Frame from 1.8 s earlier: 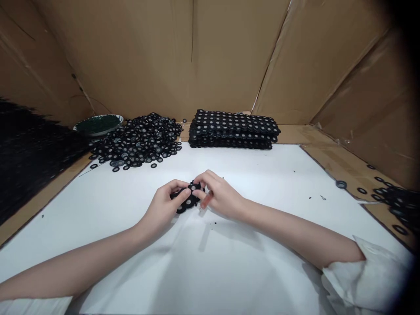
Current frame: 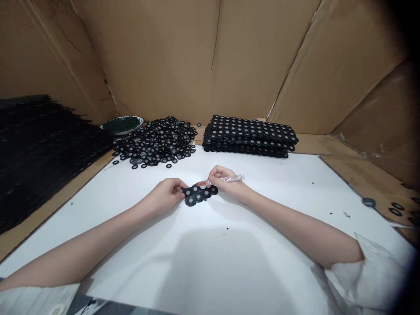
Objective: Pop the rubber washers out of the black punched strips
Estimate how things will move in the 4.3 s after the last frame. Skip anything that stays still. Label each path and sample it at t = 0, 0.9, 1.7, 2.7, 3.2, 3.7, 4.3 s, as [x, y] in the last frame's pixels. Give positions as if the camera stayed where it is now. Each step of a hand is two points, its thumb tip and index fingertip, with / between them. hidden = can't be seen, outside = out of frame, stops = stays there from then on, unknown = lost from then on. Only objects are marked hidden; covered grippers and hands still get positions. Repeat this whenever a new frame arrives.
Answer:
small black punched strip piece: [199, 193] [195, 189] [192, 195] [189, 199] [190, 190] [183, 203] [186, 205]
pink craft knife: [222, 180] [212, 204] [220, 193] [213, 203] [223, 190] [223, 193] [222, 197]
left hand: [186, 195]/[189, 192] [188, 192]/[188, 197] [191, 190]/[190, 194] [193, 192]/[190, 201] [186, 187]/[191, 183] [189, 189]/[191, 188] [192, 187]/[188, 181]
right hand: [209, 177]/[211, 179] [202, 196]/[200, 201] [208, 189]/[197, 190] [200, 195]/[196, 198] [208, 186]/[201, 191] [208, 185]/[199, 188] [206, 186]/[196, 188]

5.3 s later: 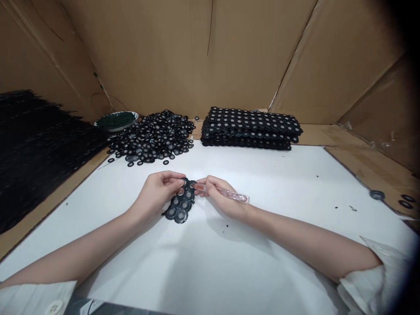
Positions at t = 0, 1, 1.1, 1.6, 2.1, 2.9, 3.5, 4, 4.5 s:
small black punched strip piece: [180, 201] [192, 201] [191, 204] [192, 205] [192, 202] [197, 199] [194, 191] [190, 189] [187, 192]
pink craft knife: [222, 192] [216, 197] [220, 191] [226, 185] [227, 184] [219, 196] [226, 188] [219, 191] [223, 191]
left hand: [187, 181]/[185, 178] [192, 186]/[189, 195] [192, 183]/[186, 191] [188, 184]/[187, 189] [188, 183]/[185, 188] [190, 186]/[188, 192] [187, 181]/[187, 179] [188, 187]/[188, 190] [188, 189]/[187, 190]
right hand: [205, 182]/[197, 188] [203, 188]/[204, 195] [204, 185]/[202, 192] [208, 181]/[215, 188] [209, 179]/[215, 188] [203, 186]/[199, 192] [210, 182]/[209, 191] [204, 183]/[208, 192] [207, 184]/[202, 189]

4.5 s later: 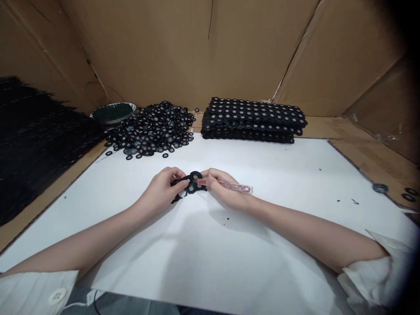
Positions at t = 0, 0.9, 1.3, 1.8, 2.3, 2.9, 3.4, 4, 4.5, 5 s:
small black punched strip piece: [187, 186] [184, 192] [183, 192] [184, 193] [181, 187] [180, 187] [182, 180] [188, 188] [203, 188] [192, 185]
pink craft knife: [224, 185] [228, 181] [226, 184] [219, 187] [231, 176] [229, 179] [222, 167] stops
left hand: [188, 182]/[186, 183] [190, 178]/[188, 179] [189, 176]/[187, 182] [191, 178]/[188, 186] [188, 174]/[187, 170] [189, 173]/[190, 180] [183, 169]/[183, 160] [168, 157]/[174, 164] [188, 184]/[194, 173] [179, 170]/[178, 171]
right hand: [207, 177]/[202, 182] [210, 173]/[215, 184] [208, 172]/[202, 183] [205, 176]/[198, 182] [214, 167]/[213, 180] [214, 167]/[204, 175] [226, 167]/[217, 166] [193, 185]/[186, 183] [196, 171]/[196, 183] [189, 179]/[187, 179]

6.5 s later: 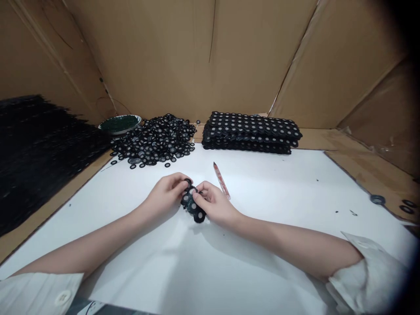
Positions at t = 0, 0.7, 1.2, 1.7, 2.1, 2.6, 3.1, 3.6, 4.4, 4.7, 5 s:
small black punched strip piece: [193, 202] [197, 195] [197, 192] [203, 192] [204, 187] [212, 182] [208, 183] [210, 182] [206, 178] [206, 178] [210, 173]
handful of black rubber washers: hidden hidden [166, 163] [169, 173] [172, 184] [176, 197] [196, 199] [196, 198] [195, 196] [190, 200] [182, 206]
left hand: [187, 179]/[191, 183] [195, 191]/[198, 190] [170, 168]/[176, 169] [191, 197]/[196, 192] [191, 197]/[201, 186] [183, 194]/[189, 192] [196, 201]/[200, 200] [197, 204]/[205, 194] [195, 200]/[202, 187] [195, 202]/[203, 194] [178, 211]/[186, 212]
right hand: [193, 191]/[197, 194] [198, 190]/[204, 189] [198, 190]/[204, 189] [198, 188]/[203, 184] [202, 181]/[210, 181] [207, 176]/[215, 176] [206, 176]/[213, 176] unknown

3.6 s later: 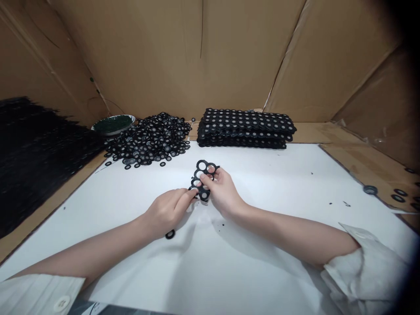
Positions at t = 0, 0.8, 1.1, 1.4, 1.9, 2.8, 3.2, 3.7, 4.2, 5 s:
small black punched strip piece: [203, 180] [199, 176] [199, 176] [203, 171] [207, 170] [206, 172] [196, 191] outside outside hidden
black rubber washer: [170, 234] [170, 234] [170, 234] [170, 234] [186, 240] hidden hidden hidden hidden hidden
handful of black rubber washers: [190, 196] [189, 194] [183, 198] [174, 205] [186, 238] [165, 157] hidden hidden hidden hidden
left hand: [191, 202]/[199, 192] [189, 199]/[195, 185] [189, 201]/[197, 192] [170, 210]/[179, 210] [184, 246]/[181, 241] [165, 160]/[161, 161] [192, 171]/[192, 166] outside outside outside

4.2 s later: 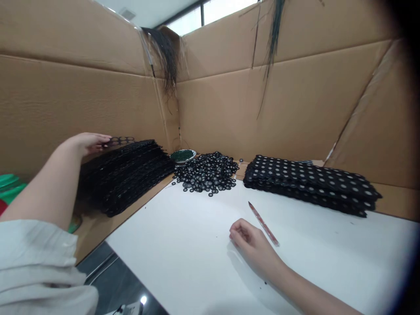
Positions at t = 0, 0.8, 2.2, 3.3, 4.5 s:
long black punched strip: [310, 176] [310, 176] [274, 188] [236, 246] [229, 239]
left hand: [115, 136]/[112, 141] [118, 148]/[118, 148] [219, 179]/[239, 202] [216, 199]/[226, 185] [199, 185]/[203, 187]
right hand: [234, 231]/[233, 238] [239, 224]/[238, 231] [269, 205]/[272, 203] [260, 252]/[253, 240] [256, 259]/[262, 249]

